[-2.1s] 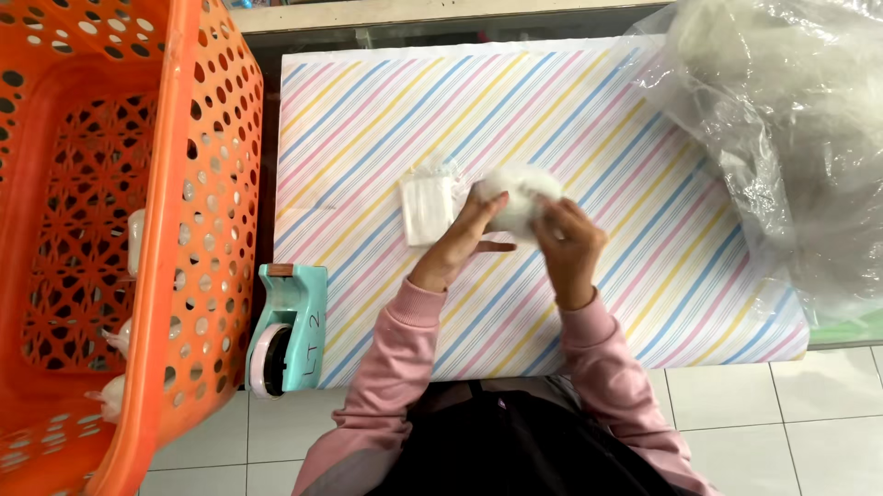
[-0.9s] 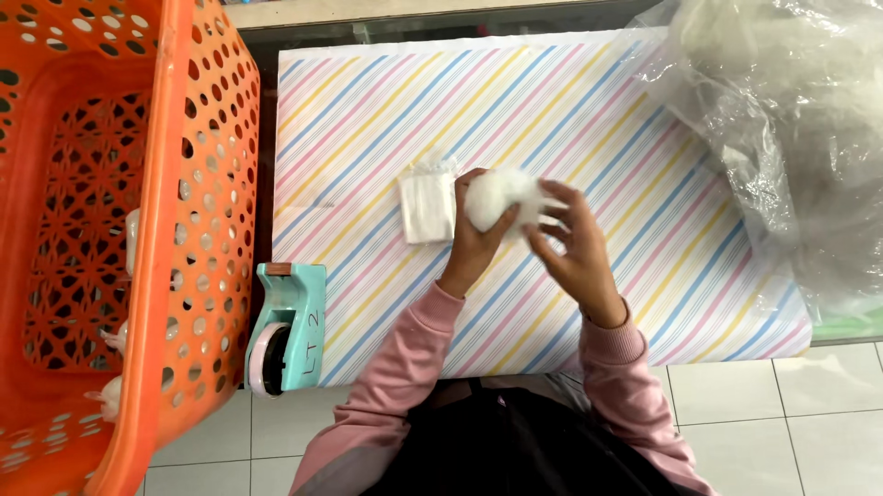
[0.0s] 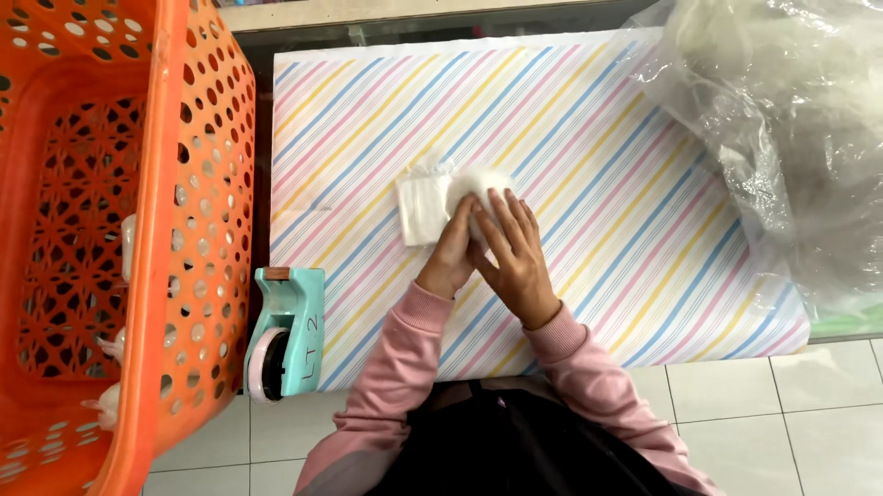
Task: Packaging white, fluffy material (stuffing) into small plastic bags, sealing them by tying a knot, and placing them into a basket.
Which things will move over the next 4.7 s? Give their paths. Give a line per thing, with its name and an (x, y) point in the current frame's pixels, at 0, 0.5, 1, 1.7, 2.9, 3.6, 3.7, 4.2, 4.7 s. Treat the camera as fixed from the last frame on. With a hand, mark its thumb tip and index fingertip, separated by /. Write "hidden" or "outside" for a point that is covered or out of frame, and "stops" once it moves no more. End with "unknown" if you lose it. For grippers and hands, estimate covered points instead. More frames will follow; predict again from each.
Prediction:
wad of white stuffing: (479, 192) (565, 194) (501, 253) (513, 228) (489, 227) (495, 217) (500, 216) (526, 191) (505, 239)
small clear plastic bag: hidden (461, 197) (480, 211) (505, 195) (492, 213) (495, 217) (500, 216) (526, 198) (514, 237)
left hand: (478, 185)/(497, 187) (466, 227)/(461, 193) (475, 212)/(472, 194) (502, 247)/(499, 215) (491, 226)/(478, 225) (502, 235)/(487, 240) (513, 247)/(506, 247) (531, 294)/(511, 214) (488, 247)/(489, 204)
right hand: (478, 232)/(473, 211) (594, 213)/(601, 189) (494, 255)/(499, 236) (528, 218)/(538, 214) (496, 237)/(506, 225) (510, 240)/(524, 220) (519, 221)/(544, 223) (536, 236)/(551, 232) (572, 214)/(581, 201)

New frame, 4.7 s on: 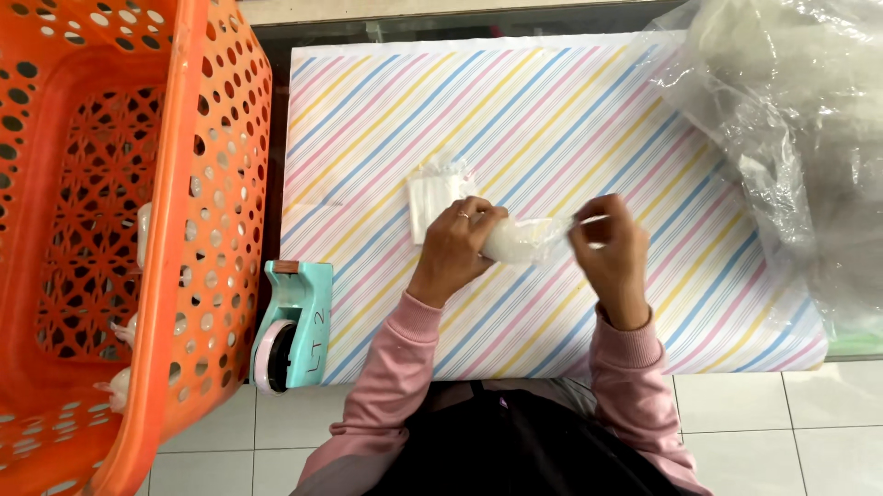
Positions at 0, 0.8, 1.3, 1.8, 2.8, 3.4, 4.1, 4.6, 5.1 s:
wad of white stuffing: (515, 241) (506, 246) (508, 254) (491, 256) (489, 244) (496, 252) (514, 233) (529, 234) (529, 234)
small clear plastic bag: (524, 240) (514, 242) (517, 249) (507, 250) (501, 244) (503, 251) (532, 229) (544, 228) (544, 228)
left hand: (497, 248)/(500, 205) (524, 285)/(501, 232) (524, 296)/(509, 239) (516, 294)/(502, 234) (516, 277)/(505, 245) (521, 280)/(501, 226) (522, 245)/(522, 217) (629, 273)/(631, 254) (713, 147)/(699, 144)
right hand: (584, 219)/(594, 206) (594, 218)/(613, 180) (555, 260)/(538, 252) (559, 263)/(557, 239) (496, 272)/(504, 273) (566, 224)/(551, 201) (644, 182)/(667, 148) (737, 135)/(818, 103) (688, 169)/(713, 132)

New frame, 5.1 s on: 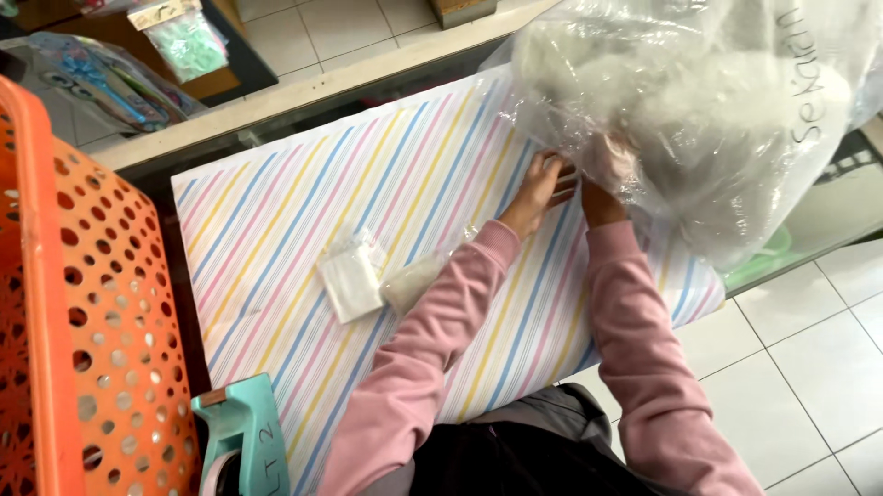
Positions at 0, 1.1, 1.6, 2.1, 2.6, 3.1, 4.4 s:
wad of white stuffing: hidden (583, 194) (585, 238) (589, 233) (584, 234) (591, 226) (586, 227)
left hand: (564, 149)/(558, 148) (575, 157)/(580, 170) (617, 178)/(616, 189) (625, 187)/(633, 200) (608, 185)/(607, 199) (608, 175)/(615, 192) (600, 152)/(599, 165)
right hand: (558, 170)/(563, 135) (591, 193)/(586, 185) (586, 228)/(588, 225) (598, 214)/(604, 205) (581, 223)/(584, 221) (582, 218)/(594, 191) (569, 245)/(581, 241)

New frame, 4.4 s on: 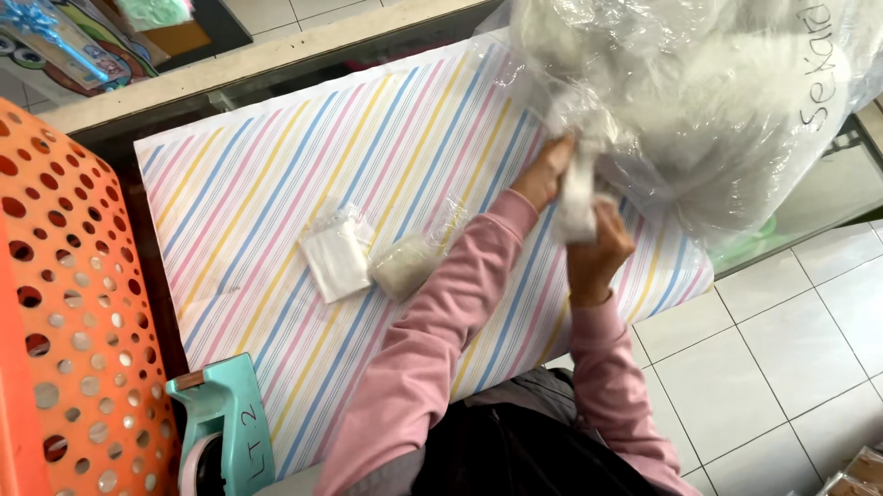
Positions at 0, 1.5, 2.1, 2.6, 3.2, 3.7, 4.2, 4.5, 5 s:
wad of white stuffing: (579, 200) (460, 230) (451, 233) (445, 241) (478, 228) (454, 221) (431, 207) (448, 199) (507, 178)
left hand: (595, 123)/(592, 138) (448, 229)/(439, 198) (444, 238)/(446, 243) (447, 240)/(414, 204) (480, 239)/(466, 216) (439, 229)/(430, 229) (440, 238)/(433, 236) (393, 231)/(394, 217) (463, 193)/(452, 203)
right hand: (562, 219)/(574, 215) (489, 234)/(495, 222) (443, 252)/(460, 207) (457, 262)/(454, 236) (477, 206)/(476, 193) (470, 238)/(474, 225) (451, 219)/(456, 210) (479, 199)/(485, 185) (515, 184)/(521, 170)

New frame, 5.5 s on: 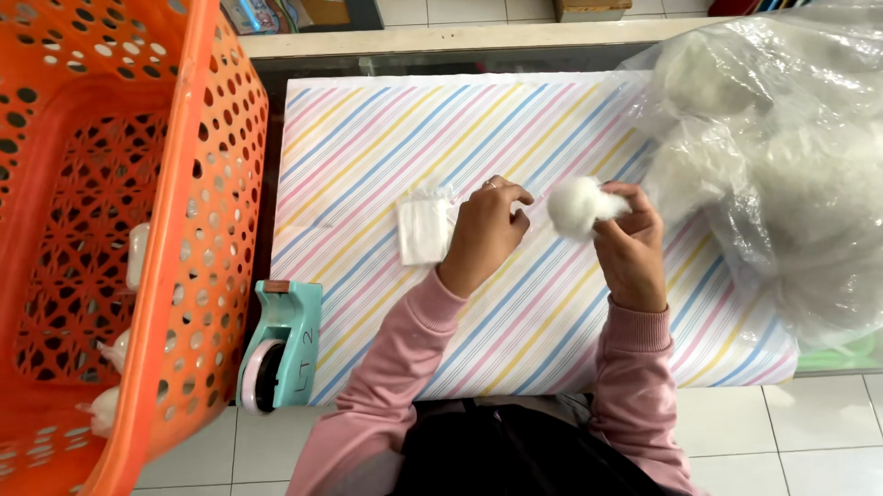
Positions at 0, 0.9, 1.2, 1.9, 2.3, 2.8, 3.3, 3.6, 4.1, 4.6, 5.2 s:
wad of white stuffing: (472, 232) (454, 198) hidden hidden hidden hidden hidden hidden hidden hidden hidden
small clear plastic bag: (508, 209) (468, 203) (511, 217) (526, 222) (516, 233) (514, 237) (512, 240) (516, 230) (508, 229) (504, 233) (505, 238)
wad of white stuffing: (581, 207) (520, 221) (526, 215) (541, 214) (520, 232) (517, 239) hidden hidden hidden hidden hidden
left hand: (522, 224)/(534, 201) (508, 233)/(529, 191) (521, 238)/(538, 196) (538, 263)/(528, 198) (515, 264)/(522, 219) (538, 271)/(529, 229) (526, 256)/(522, 231) (528, 250)/(518, 222) (522, 246)/(515, 216) (520, 252)/(508, 227) (528, 258)/(515, 227)
right hand: (589, 219)/(602, 188) (519, 242)/(520, 215) (509, 245)/(515, 225) (524, 232)/(546, 207) (520, 255)/(532, 252) (530, 251)/(532, 253) (515, 249)/(519, 253) (512, 236)/(521, 225) (503, 240)/(511, 235) (500, 234)/(497, 242) (498, 244)/(497, 241)

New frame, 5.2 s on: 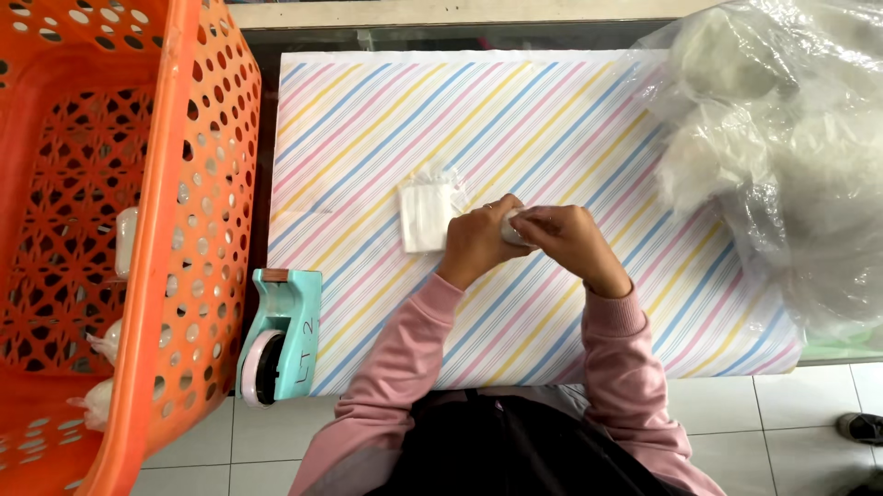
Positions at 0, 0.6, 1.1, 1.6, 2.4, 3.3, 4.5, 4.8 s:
small clear plastic bag: (515, 227) (510, 242) (491, 267) (493, 266) (487, 257) (495, 232) (508, 233) (510, 241)
left hand: (532, 245)/(519, 213) (531, 256)/(531, 217) (529, 275)/(521, 268) (528, 269)/(520, 261) (516, 250)/(517, 239) (514, 211)/(518, 211) (504, 198)/(508, 208) (505, 200)/(509, 213)
right hand: (503, 231)/(501, 228) (535, 218)/(507, 228) (517, 251)/(505, 249) (510, 245)/(494, 246) (597, 184)/(586, 160) (530, 200)/(534, 180) (531, 195)/(528, 200) (529, 197)/(527, 202)

